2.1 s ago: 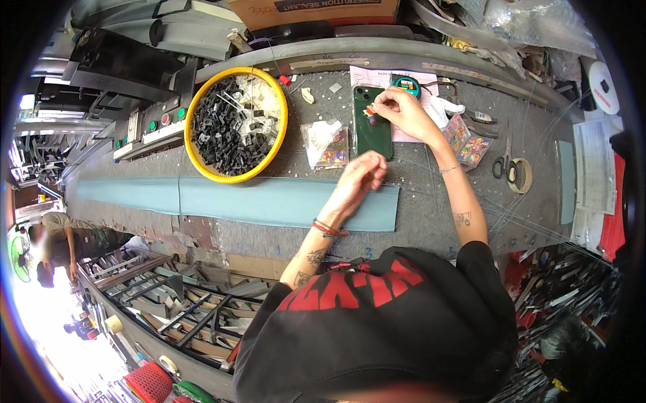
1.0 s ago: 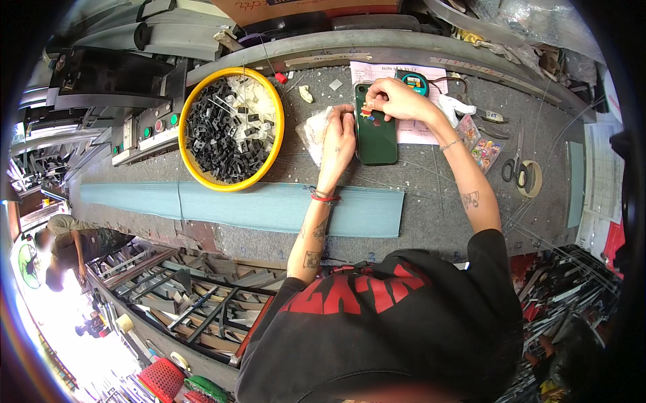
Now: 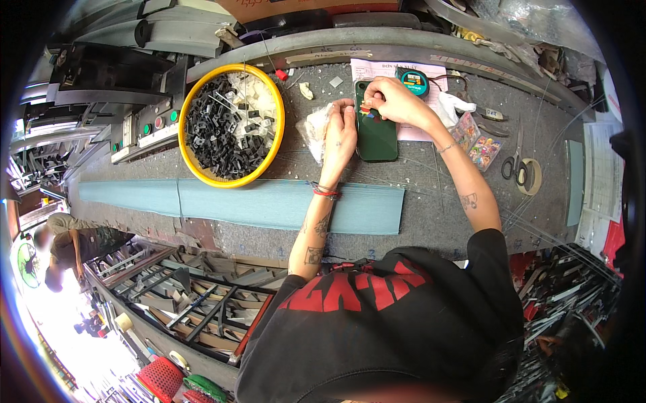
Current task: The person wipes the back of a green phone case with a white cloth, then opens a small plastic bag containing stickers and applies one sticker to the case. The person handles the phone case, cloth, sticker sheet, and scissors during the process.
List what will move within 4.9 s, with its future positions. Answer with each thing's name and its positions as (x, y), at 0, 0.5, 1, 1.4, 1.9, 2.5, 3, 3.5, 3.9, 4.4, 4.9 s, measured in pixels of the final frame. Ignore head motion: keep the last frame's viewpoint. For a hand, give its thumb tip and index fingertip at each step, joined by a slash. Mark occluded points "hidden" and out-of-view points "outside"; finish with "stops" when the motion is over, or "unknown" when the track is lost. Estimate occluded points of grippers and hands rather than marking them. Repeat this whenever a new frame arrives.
left hand: (349, 107)/(351, 101) (354, 107)/(351, 101) (354, 108)/(351, 102) (355, 108)/(349, 101) (355, 108)/(357, 107) (361, 111)/(359, 117) (361, 114)/(355, 120) (361, 112)/(353, 118) (362, 110)/(352, 116) stops

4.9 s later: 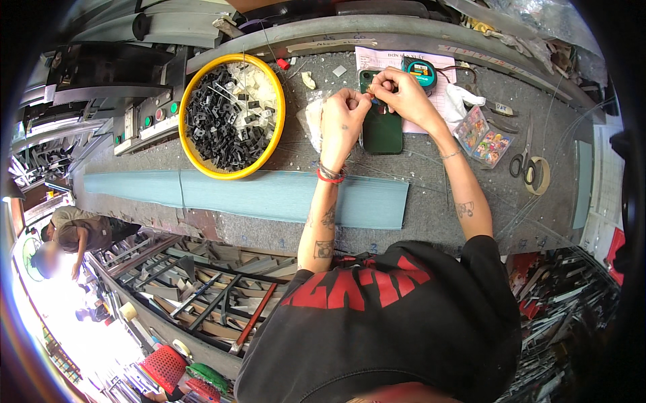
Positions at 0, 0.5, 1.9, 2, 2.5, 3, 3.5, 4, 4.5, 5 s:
small colorful cartoon sticker: (371, 97) (371, 97) (394, 87) (394, 85) (389, 83) (388, 87) (389, 87) (388, 86) (395, 121) (388, 128)
left hand: (368, 96)/(359, 106) (367, 99)/(358, 108) (379, 103)/(353, 98) (377, 95)/(356, 93) (362, 86)/(363, 85) (360, 89)/(355, 71) (364, 86)/(363, 68) (371, 88)/(364, 69) (364, 91)/(360, 70) (366, 110)/(350, 84)
right hand: (372, 90)/(376, 91) (370, 91)/(377, 88) (400, 82)/(401, 81) (400, 81)/(402, 80) (392, 78)/(396, 76) (389, 81)/(395, 79) (390, 81)/(395, 80) (389, 78)/(394, 78) (399, 115)/(404, 113) (388, 126)/(392, 119)

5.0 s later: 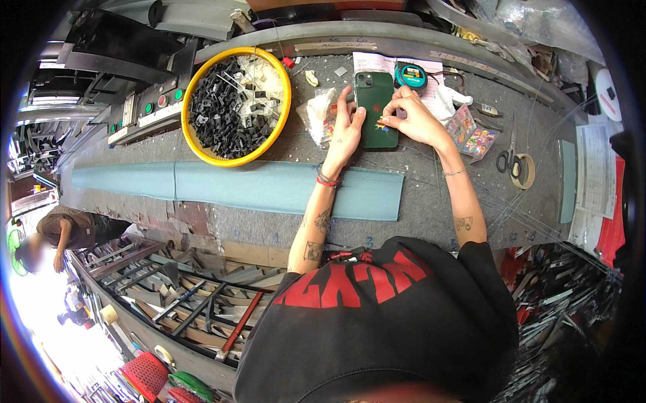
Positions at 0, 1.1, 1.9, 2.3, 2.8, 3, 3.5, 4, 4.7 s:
small colorful cartoon sticker: (383, 126) (388, 112) stops
left hand: (363, 108)/(349, 85) (369, 105)/(369, 93) stops
right hand: (383, 124)/(387, 118) (389, 109)/(394, 107) (390, 108)/(394, 107) (390, 108)/(394, 107) (390, 105)/(395, 104) stops

